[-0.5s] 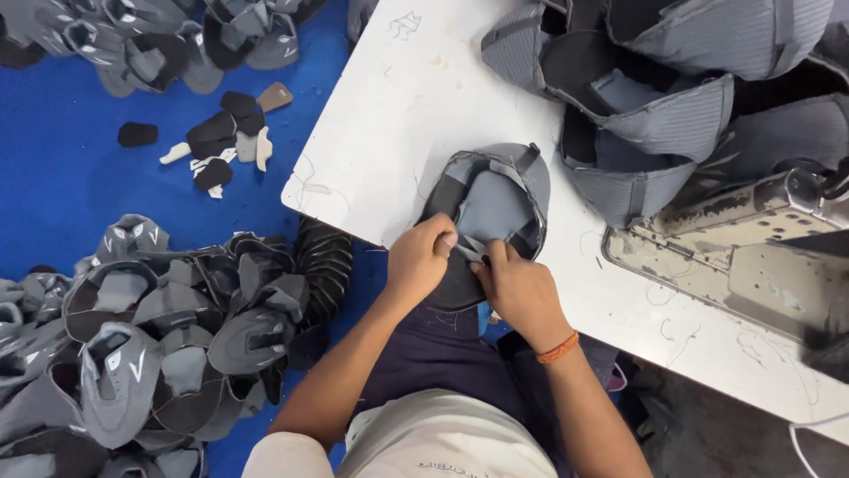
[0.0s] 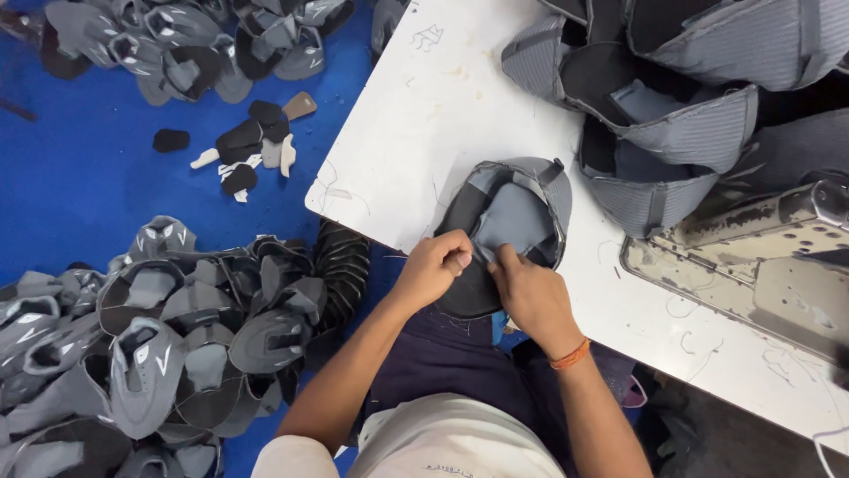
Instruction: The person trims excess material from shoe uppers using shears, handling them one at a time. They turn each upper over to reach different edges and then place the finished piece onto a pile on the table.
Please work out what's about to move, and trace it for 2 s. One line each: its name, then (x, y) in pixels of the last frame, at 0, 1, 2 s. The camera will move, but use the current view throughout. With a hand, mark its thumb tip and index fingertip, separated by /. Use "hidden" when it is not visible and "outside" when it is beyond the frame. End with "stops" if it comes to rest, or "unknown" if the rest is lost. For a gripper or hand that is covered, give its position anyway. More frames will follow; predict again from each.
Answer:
small metal thread shears: (487, 259) (537, 239) (566, 241)
left hand: (470, 257)/(464, 261) (410, 192)/(408, 192) (556, 253)/(543, 256)
right hand: (490, 267)/(507, 260) (534, 253)/(541, 245) (560, 258)/(577, 244)

